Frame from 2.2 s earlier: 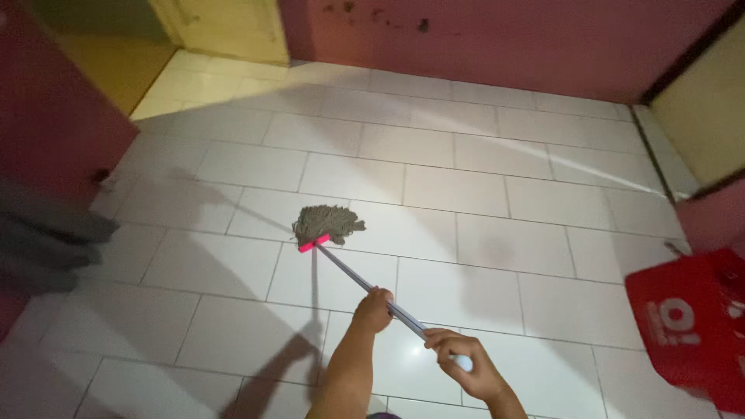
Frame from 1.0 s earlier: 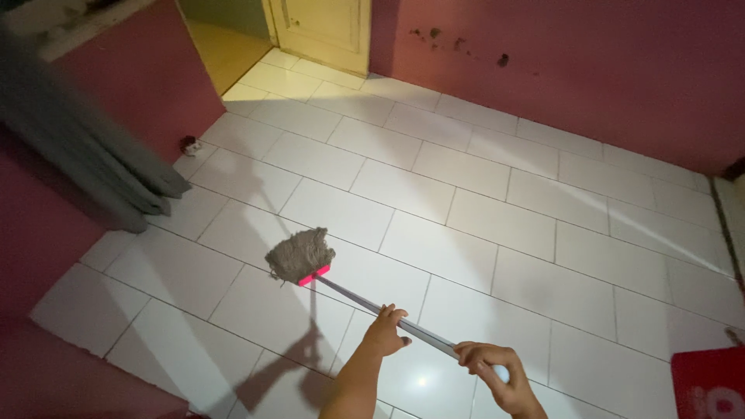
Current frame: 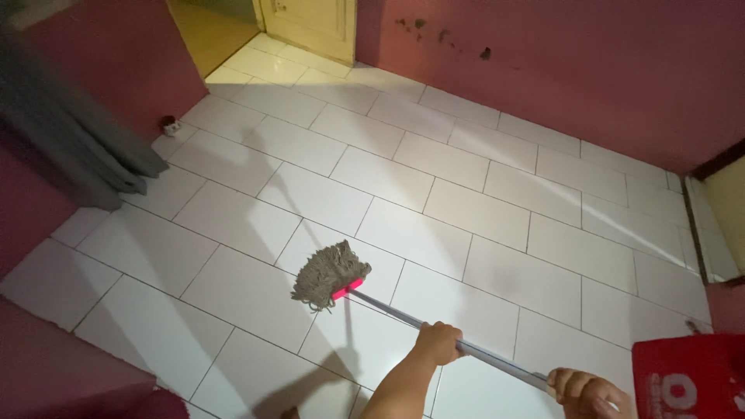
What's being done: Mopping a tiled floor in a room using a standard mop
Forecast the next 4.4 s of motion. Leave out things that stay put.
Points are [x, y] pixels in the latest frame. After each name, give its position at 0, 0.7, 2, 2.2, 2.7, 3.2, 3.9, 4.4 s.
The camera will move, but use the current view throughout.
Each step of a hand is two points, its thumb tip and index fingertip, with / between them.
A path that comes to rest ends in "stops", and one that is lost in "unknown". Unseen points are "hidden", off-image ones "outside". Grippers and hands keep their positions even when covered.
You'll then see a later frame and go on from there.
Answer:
string mop with pink clamp and gray handle: [396, 313] [293, 254] [202, 273] [181, 275] [160, 299] [228, 304] [367, 299] [472, 335]
left hand: [464, 351]/[455, 350] [345, 295]/[340, 294] [261, 296]/[258, 296] [242, 298]/[239, 291] [237, 309]/[226, 306] [288, 307]/[280, 299] [398, 331]/[396, 314] [475, 384]/[489, 364]
right hand: [591, 400]/[593, 412] [370, 310]/[372, 320] [258, 293]/[267, 306] [225, 296]/[233, 308] [233, 305]/[244, 310] [298, 334]/[302, 349] [419, 401]/[425, 418] outside

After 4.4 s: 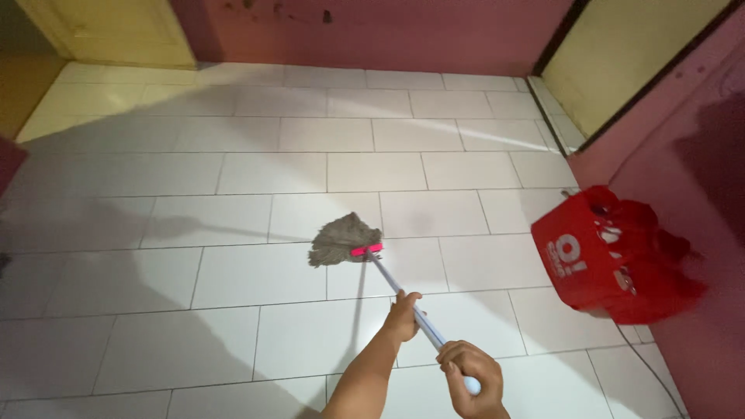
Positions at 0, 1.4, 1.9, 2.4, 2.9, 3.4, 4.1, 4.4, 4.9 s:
string mop with pink clamp and gray handle: [390, 280] [280, 310] [217, 337] [245, 347] [351, 325] [448, 324] [544, 353] [519, 356] [419, 337]
left hand: [418, 320]/[423, 297] [343, 324]/[341, 320] [285, 335]/[281, 333] [297, 351]/[300, 332] [384, 346]/[389, 328] [460, 365]/[472, 350] [538, 410]/[546, 404] [547, 415]/[539, 409] [466, 371]/[461, 366]
right hand: [449, 359]/[450, 379] [374, 355]/[382, 369] [296, 359]/[311, 369] [322, 378]/[332, 395] outside outside outside outside outside

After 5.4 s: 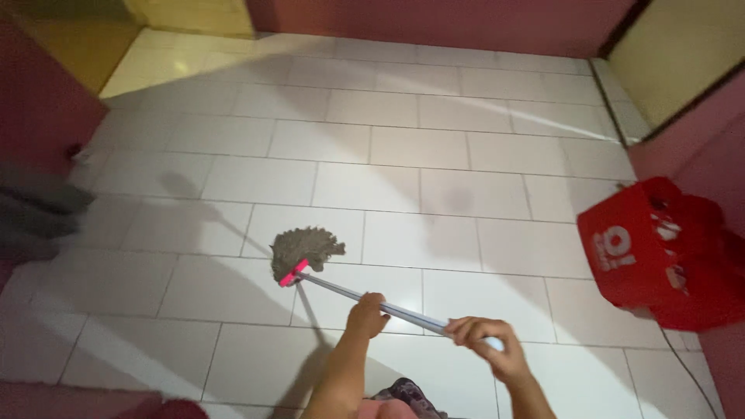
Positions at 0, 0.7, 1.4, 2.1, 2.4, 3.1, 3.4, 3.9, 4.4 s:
string mop with pink clamp and gray handle: [343, 292] [285, 331] [358, 299] [443, 295] [411, 309] [314, 384] outside [345, 415] [421, 354]
left hand: [388, 315]/[385, 304] [330, 329]/[327, 330] [387, 318]/[381, 293] [467, 317]/[468, 315] [443, 321]/[441, 318] [355, 377]/[358, 378] [336, 392]/[338, 388] [385, 361]/[369, 360] [433, 339]/[417, 334]
right hand: [469, 342]/[471, 352] [390, 334]/[401, 339] [478, 368]/[494, 373] [567, 385]/[578, 385] [554, 393]/[562, 387] outside outside outside outside

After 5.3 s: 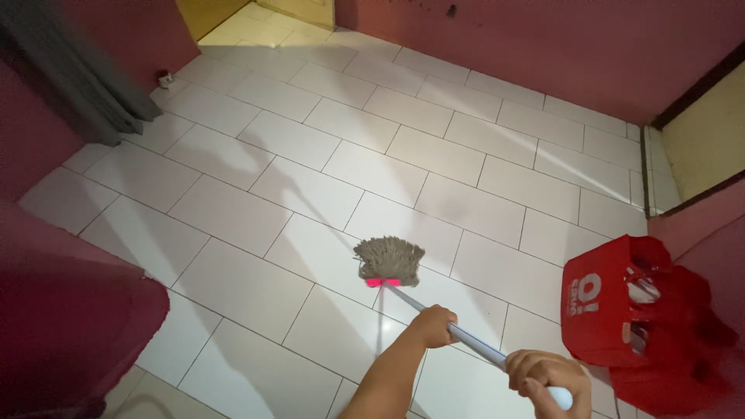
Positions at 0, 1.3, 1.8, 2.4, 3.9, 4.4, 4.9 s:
string mop with pink clamp and gray handle: [413, 304] [214, 359] [192, 412] [289, 367] [565, 413] [478, 372] [381, 350]
left hand: [453, 337]/[450, 336] [278, 356]/[278, 356] [270, 379]/[264, 389] [326, 360]/[321, 353] outside [504, 416]/[502, 410] [419, 371]/[419, 373]
right hand: [518, 375]/[524, 397] [290, 404]/[310, 403] outside outside outside outside outside

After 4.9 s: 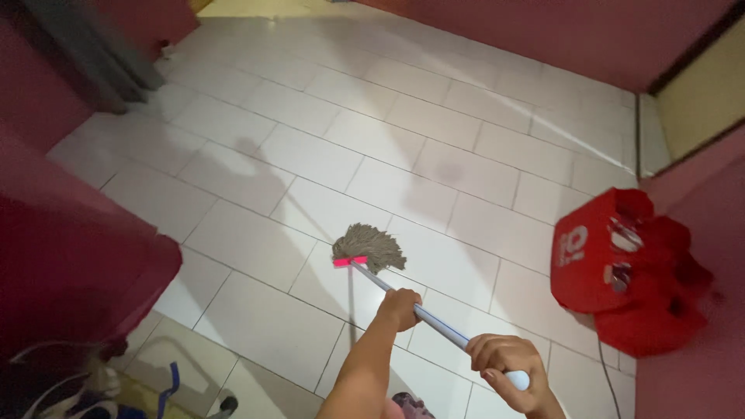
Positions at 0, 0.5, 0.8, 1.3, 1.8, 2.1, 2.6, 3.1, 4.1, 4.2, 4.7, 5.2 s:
string mop with pink clamp and gray handle: [381, 284] [291, 301] [243, 329] [209, 376] [236, 356] [270, 310] [334, 245] [415, 216] [326, 243] [314, 251] [256, 291] [239, 306]
left hand: [417, 313]/[417, 315] [338, 310]/[341, 306] [297, 328]/[301, 319] [277, 355]/[276, 347] [292, 321]/[289, 319] [313, 299]/[313, 293] [354, 257]/[353, 257] [437, 261]/[437, 246] [362, 262]/[364, 261] [356, 266]/[354, 264] [302, 293]/[299, 290] [283, 289]/[276, 294]
right hand: [483, 369]/[497, 384] [383, 346]/[395, 357] [335, 354]/[348, 361] [298, 365]/[311, 369] [297, 373]/[323, 362] [337, 339]/[362, 335] [389, 298]/[407, 305] [467, 255]/[473, 272] [423, 253]/[436, 257] [412, 254]/[422, 258] [346, 260]/[358, 260] [313, 252]/[314, 254]

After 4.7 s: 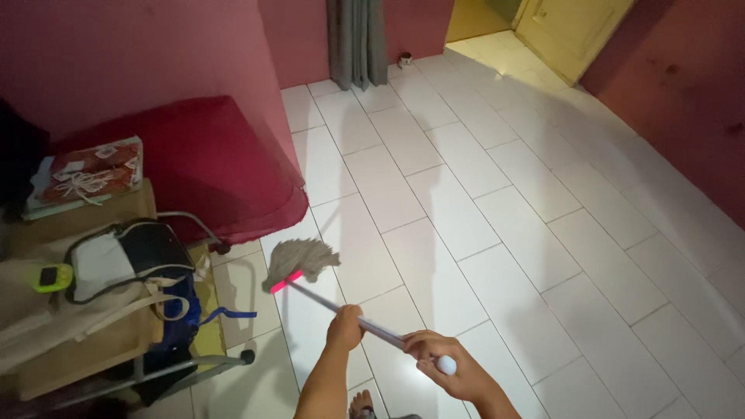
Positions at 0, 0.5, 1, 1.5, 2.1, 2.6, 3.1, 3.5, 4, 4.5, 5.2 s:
string mop with pink clamp and gray handle: [327, 304] [307, 305] [309, 297] [374, 264] [473, 240] [513, 277] [473, 278] [422, 273] [378, 297] [353, 345] outside
left hand: [359, 327]/[359, 323] [348, 311]/[340, 310] [340, 307]/[325, 296] [395, 282]/[381, 272] [477, 269]/[476, 266] [568, 313]/[557, 305] [521, 302]/[507, 300] [453, 288]/[448, 288] [414, 294]/[410, 297] [395, 311]/[394, 322] [311, 385]/[311, 380]
right hand: [417, 360]/[428, 370] [395, 326]/[394, 327] [386, 301]/[388, 316] [447, 294]/[463, 300] [524, 289]/[540, 302] unknown

